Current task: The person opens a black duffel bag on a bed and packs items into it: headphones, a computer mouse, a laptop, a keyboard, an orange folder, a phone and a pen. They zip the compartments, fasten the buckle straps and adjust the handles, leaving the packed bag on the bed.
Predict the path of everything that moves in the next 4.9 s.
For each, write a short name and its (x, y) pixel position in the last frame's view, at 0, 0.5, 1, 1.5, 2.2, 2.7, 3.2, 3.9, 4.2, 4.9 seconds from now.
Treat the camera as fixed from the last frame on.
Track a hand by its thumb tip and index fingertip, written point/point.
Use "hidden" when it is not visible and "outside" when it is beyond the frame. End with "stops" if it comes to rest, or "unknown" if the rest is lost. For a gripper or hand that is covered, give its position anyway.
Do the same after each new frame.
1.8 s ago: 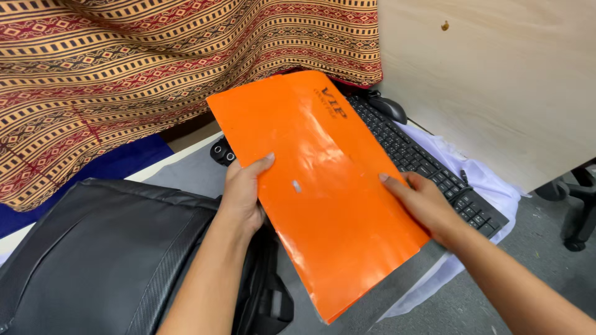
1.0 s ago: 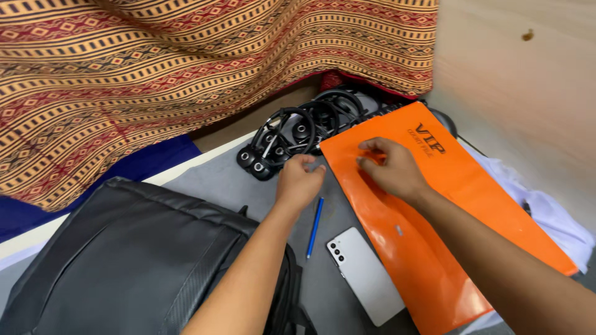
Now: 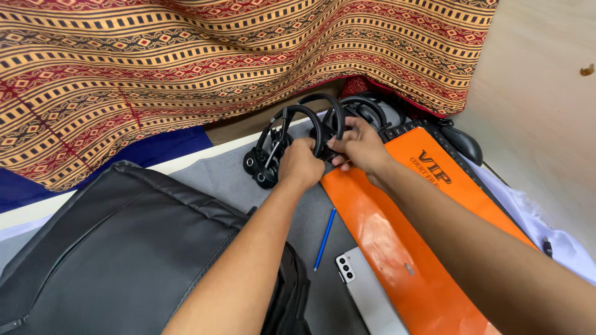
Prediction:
black headset with silver trim: (284, 144) (253, 102) hidden hidden outside outside stops
black headset with silver trim: (326, 121) (306, 85) (110, 100) outside outside outside outside outside outside outside
left hand: (320, 161)/(320, 148) (284, 119)/(283, 111) (86, 129)/(107, 120) outside outside outside outside outside outside outside
right hand: (331, 143)/(337, 131) (309, 118)/(321, 103) (169, 134)/(173, 109) outside outside outside (4, 243)/(11, 218) (33, 242)/(46, 206) outside outside

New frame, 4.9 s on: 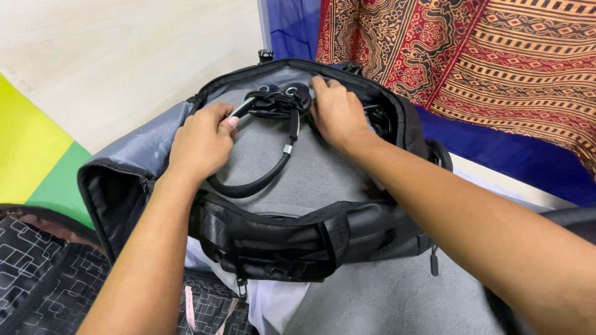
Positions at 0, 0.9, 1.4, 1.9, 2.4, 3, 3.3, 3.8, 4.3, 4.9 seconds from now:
black headset with silver trim: (259, 138) (328, 163) (334, 165) (333, 152) (335, 159) stops
left hand: (233, 120)/(235, 118) (332, 137)/(341, 131) (351, 150)/(341, 139) (352, 122)/(336, 121) outside outside outside outside outside outside
right hand: (309, 104)/(316, 92) (404, 150)/(417, 132) (387, 155)/(391, 146) (446, 180)/(444, 173) outside outside outside outside outside outside

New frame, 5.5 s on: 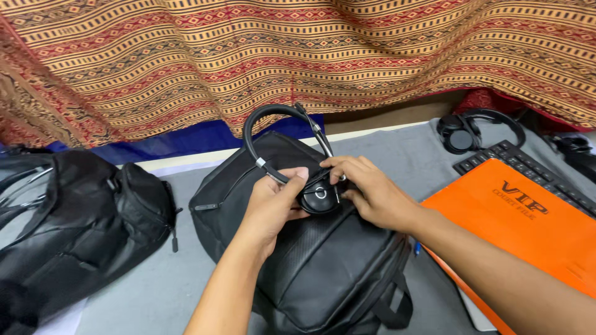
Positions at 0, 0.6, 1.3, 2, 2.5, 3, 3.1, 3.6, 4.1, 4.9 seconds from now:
black headset with silver trim: (293, 160) (89, 187) outside (2, 220) outside stops
all-black headset with large earcups: (478, 130) (478, 130) (478, 130) (478, 130) (478, 130) (478, 130) (478, 130) (478, 130) (481, 143) (438, 133)
left hand: (301, 171)/(308, 172) (139, 195)/(153, 190) (22, 214)/(25, 217) (29, 197)/(64, 201) (124, 168)/(123, 164) (299, 167)/(295, 159) (326, 164)/(321, 156) (416, 174)/(405, 163) (414, 184)/(405, 175) (377, 155)/(380, 166)
right hand: (349, 195)/(336, 181) (174, 202)/(195, 159) (61, 205)/(89, 169) (105, 207)/(113, 194) (146, 166)/(148, 158) (304, 157)/(305, 151) (333, 155)/(332, 150) (447, 164)/(449, 159) (450, 180)/(475, 158) (430, 184)/(443, 153)

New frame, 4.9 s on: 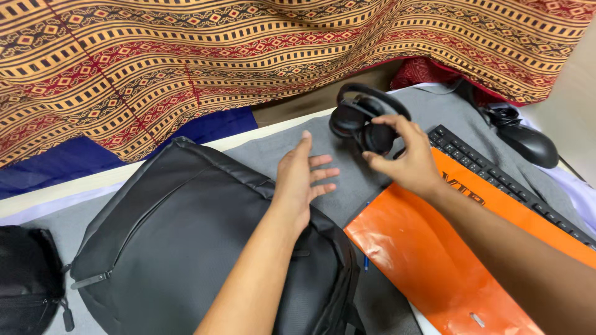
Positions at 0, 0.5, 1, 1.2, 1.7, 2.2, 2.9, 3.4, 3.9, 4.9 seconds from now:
all-black headset with large earcups: (370, 119) (275, 159) (13, 205) outside outside outside outside stops
left hand: (309, 137)/(316, 145) (272, 143)/(279, 151) (133, 179)/(159, 173) outside outside outside outside (164, 233)/(162, 216) (347, 247)/(349, 234) (384, 216)/(381, 208)
right hand: (369, 158)/(378, 123) (320, 185)/(304, 143) (189, 157)/(199, 124) (52, 192)/(69, 156) outside outside outside (216, 181)/(208, 167) (361, 189)/(354, 179) (418, 182)/(409, 174)

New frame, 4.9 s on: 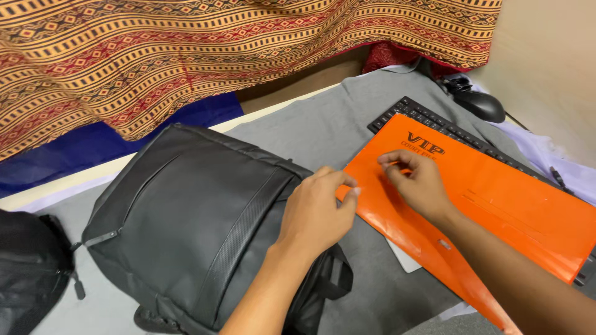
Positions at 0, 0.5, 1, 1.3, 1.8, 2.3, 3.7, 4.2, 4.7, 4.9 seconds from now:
black wired computer mouse: (481, 105) (476, 115) (482, 116) (457, 110) (368, 179) (346, 229) outside outside outside outside
left hand: (353, 192)/(351, 187) (414, 187)/(411, 179) (403, 197)/(399, 191) (395, 175)/(379, 157) (317, 155)/(317, 155) (314, 191)/(319, 186) (67, 318)/(98, 305) outside/(14, 312) outside outside
right hand: (389, 167)/(381, 162) (464, 131)/(480, 105) (478, 126)/(501, 108) (451, 119)/(473, 112) (352, 209)/(361, 172) (337, 206)/(330, 193) outside/(100, 268) outside outside outside

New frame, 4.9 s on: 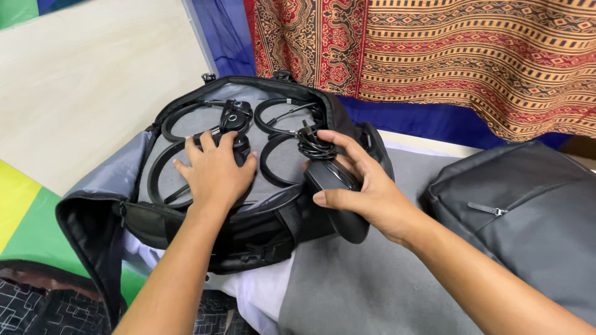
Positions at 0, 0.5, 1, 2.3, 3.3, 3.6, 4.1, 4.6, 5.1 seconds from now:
all-black headset with large earcups: (196, 169) (180, 173) (183, 171) (191, 168) (191, 168) hidden hidden hidden hidden
black wired computer mouse: (337, 200) (269, 176) (252, 179) (239, 167) (239, 167) hidden hidden hidden hidden
left hand: (253, 160)/(233, 136) (239, 173)/(208, 140) (238, 177)/(208, 143) (231, 174)/(223, 141) (420, 234)/(435, 224) (588, 334)/outside outside outside outside
right hand: (320, 203)/(318, 136) (247, 156)/(271, 131) (253, 214)/(250, 160) (264, 202)/(264, 164) (441, 258)/(435, 242) outside outside outside outside

